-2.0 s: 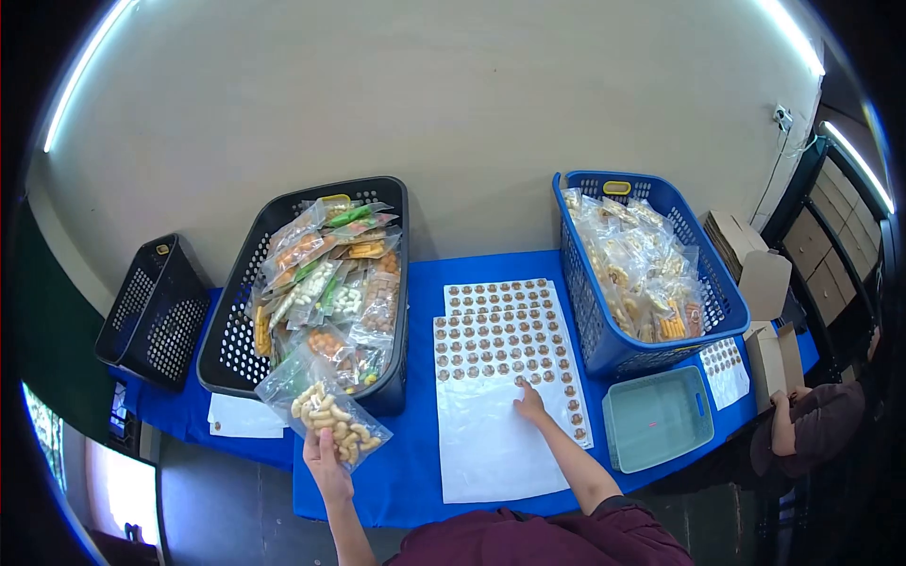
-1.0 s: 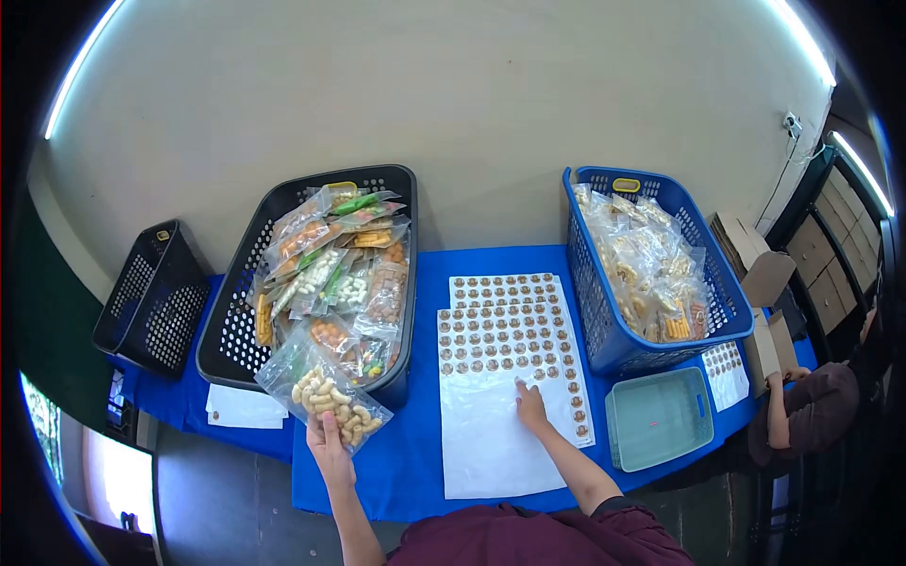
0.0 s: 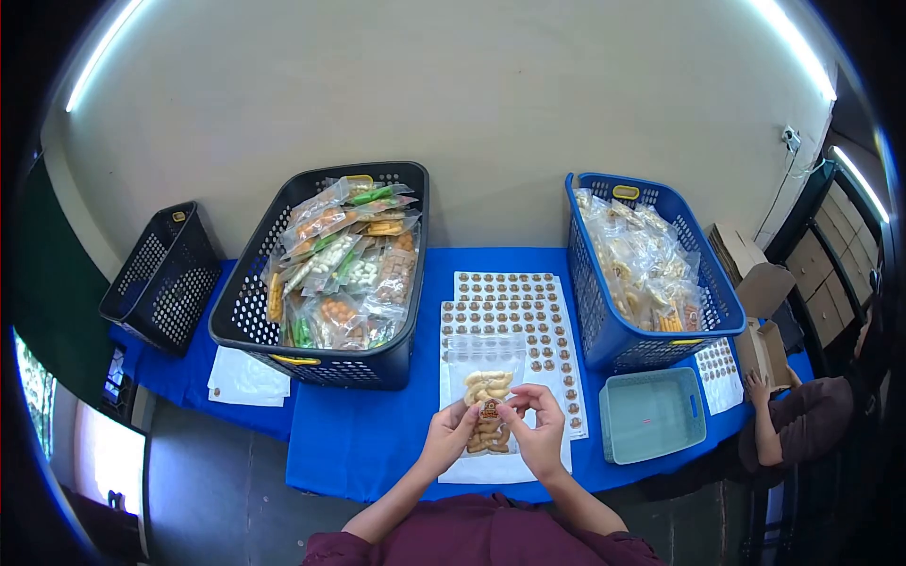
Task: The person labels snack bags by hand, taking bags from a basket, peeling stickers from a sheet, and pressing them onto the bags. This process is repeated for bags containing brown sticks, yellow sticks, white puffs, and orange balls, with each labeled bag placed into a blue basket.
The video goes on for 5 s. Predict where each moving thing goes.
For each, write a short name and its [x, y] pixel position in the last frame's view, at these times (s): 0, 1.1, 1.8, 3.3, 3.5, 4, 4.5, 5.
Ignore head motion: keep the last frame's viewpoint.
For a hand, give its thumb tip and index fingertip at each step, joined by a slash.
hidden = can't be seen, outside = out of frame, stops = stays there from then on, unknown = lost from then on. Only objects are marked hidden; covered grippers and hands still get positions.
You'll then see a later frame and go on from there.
clear bag of pale puffs: [487, 400] [491, 415] [487, 429] [675, 388] [690, 379] [688, 363] [681, 293] [669, 287]
round brown sticker: [490, 408] [496, 422] [490, 436] [679, 394] [696, 384] [691, 368] [682, 328] [671, 291]
left hand: [475, 409]/[487, 400] [489, 429]/[494, 411] [486, 440]/[489, 428] [672, 398]/[669, 395] [691, 393]/[686, 381] [688, 370]/[683, 361] [681, 295]/[676, 294] [669, 289]/[664, 288]
right hand: [501, 410]/[513, 392] [504, 423]/[526, 396] [494, 437]/[494, 423] [689, 385]/[682, 387] [700, 377]/[696, 377] [695, 366]/[691, 358] [688, 295]/[680, 287] [681, 286]/[672, 280]

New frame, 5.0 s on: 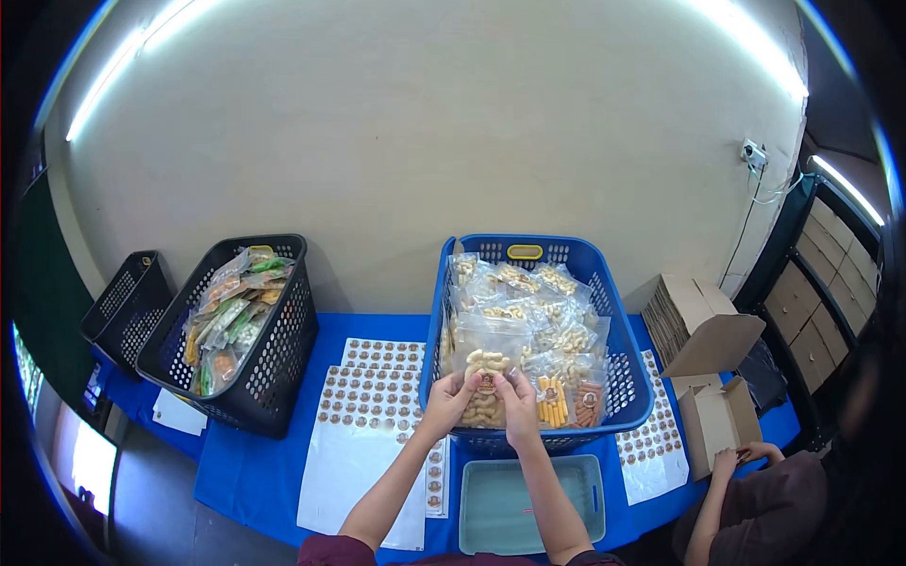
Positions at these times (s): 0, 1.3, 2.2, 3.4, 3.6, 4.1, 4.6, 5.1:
clear bag of pale puffs: [486, 376] [481, 377] [453, 486] [444, 538] [449, 499] [461, 494] [420, 486] [367, 475]
round brown sticker: [486, 382] [481, 377] [455, 496] hidden hidden hidden hidden hidden
left hand: [478, 379]/[485, 375] [470, 369]/[478, 372] [467, 473]/[467, 469] [451, 476]/[454, 459] [460, 501]/[461, 485] [463, 502]/[460, 493] [436, 475]/[429, 475] [354, 436]/[364, 454]
right hand: [500, 376]/[494, 367] [490, 384]/[492, 366] [490, 483]/[489, 476] [473, 515]/[467, 509] [473, 499]/[473, 494] [475, 496]/[482, 497] [454, 505]/[471, 508] [465, 500]/[464, 494]

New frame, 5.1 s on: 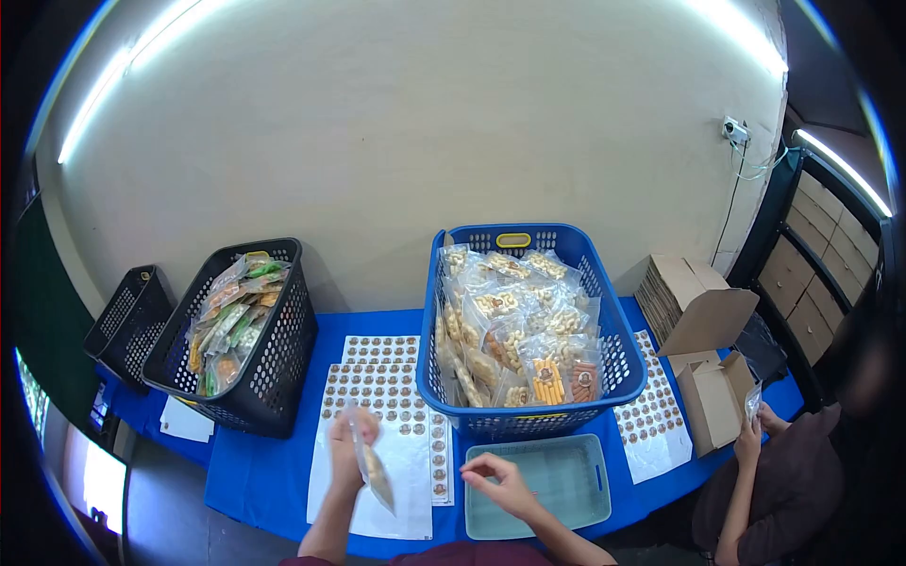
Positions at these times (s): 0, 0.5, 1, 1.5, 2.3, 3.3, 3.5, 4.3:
clear bag of pale puffs: [371, 464] [492, 421] [470, 431] [555, 374] stops
clear bag of orange balls: [225, 369] [225, 369] [225, 369] [225, 369] [225, 369] [225, 369] [225, 369] [200, 341]
round brown sticker: hidden [495, 429] [472, 442] hidden hidden hidden hidden hidden
left hand: [354, 415]/[364, 434] [408, 418]/[444, 422] [456, 474]/[462, 482] [370, 490]/[382, 496] [322, 474]/[330, 477] [196, 355]/[199, 346] [222, 360]/[220, 342] [186, 331]/[191, 325]
right hand: [466, 478]/[464, 472] [510, 471]/[512, 476] [503, 483]/[494, 487] [553, 452]/[549, 473] [540, 500]/[534, 502] [358, 495]/[357, 496] [358, 501]/[356, 501] [351, 510]/[347, 509]

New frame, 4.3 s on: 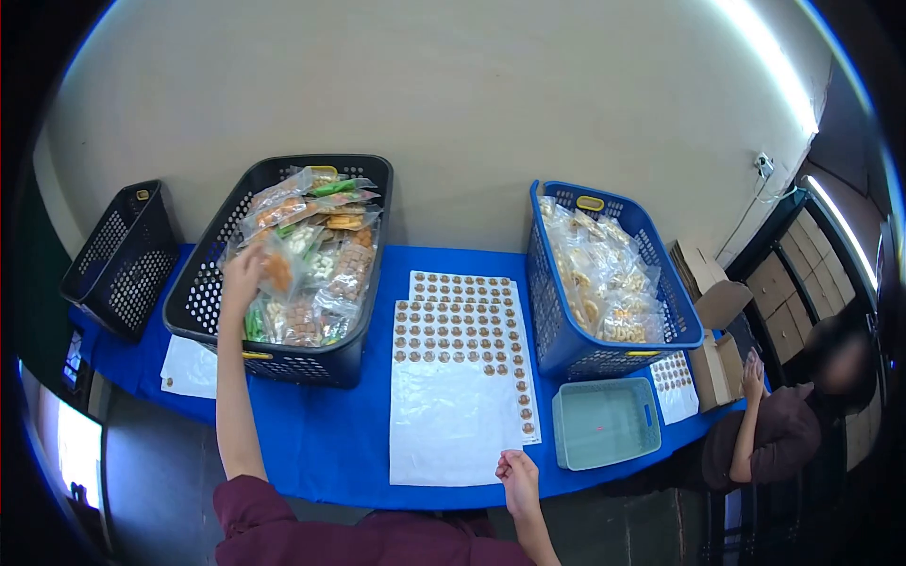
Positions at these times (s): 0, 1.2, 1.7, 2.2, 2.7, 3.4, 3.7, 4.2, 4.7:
clear bag of orange balls: [273, 269] [498, 429] [449, 395] [381, 421] [375, 420] [386, 432] [398, 437] stops
left hand: [255, 256]/[260, 247] [451, 441]/[455, 441] [420, 436]/[426, 440] [388, 435]/[389, 416] [382, 431]/[380, 414] [384, 437]/[388, 424] [400, 444]/[402, 429] [409, 446]/[412, 434] [403, 445]/[408, 434]
right hand: [509, 456]/[503, 456] [480, 448]/[478, 437] [459, 414]/[454, 409] [440, 406]/[440, 402] [486, 380]/[496, 366] [486, 380]/[497, 364] [485, 381]/[494, 366] stops

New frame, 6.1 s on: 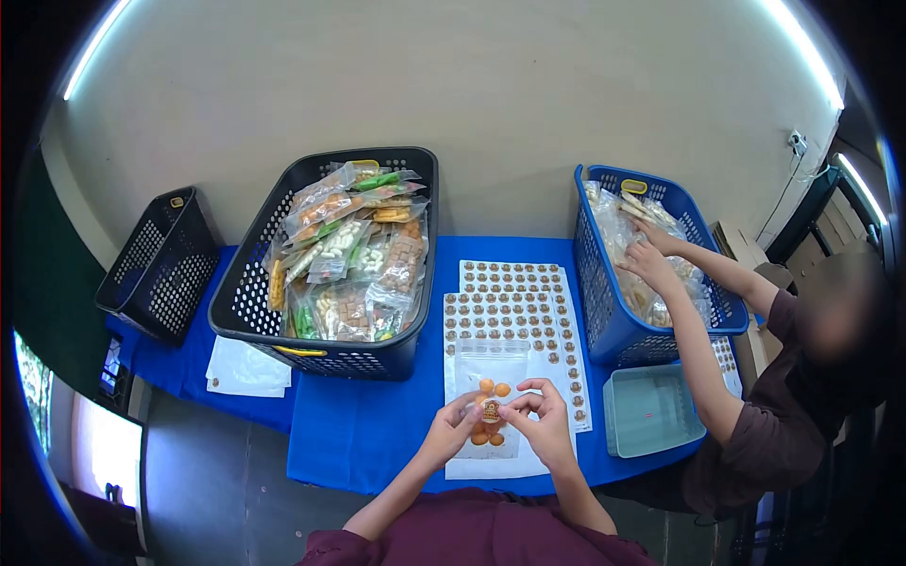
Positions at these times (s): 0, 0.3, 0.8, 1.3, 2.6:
clear bag of orange balls: [490, 402] [491, 404] [508, 410] [516, 412] [521, 416]
round brown sticker: [491, 412] [494, 412] [510, 419] [516, 418] [521, 426]
left hand: [480, 406]/[489, 393] [488, 412]/[492, 396] [492, 410]/[508, 406] [500, 407]/[515, 409] [515, 430]/[519, 409]
right hand: [504, 412]/[518, 391] [505, 413]/[521, 391] [524, 420]/[543, 392] [528, 418]/[556, 398] [533, 427]/[562, 410]

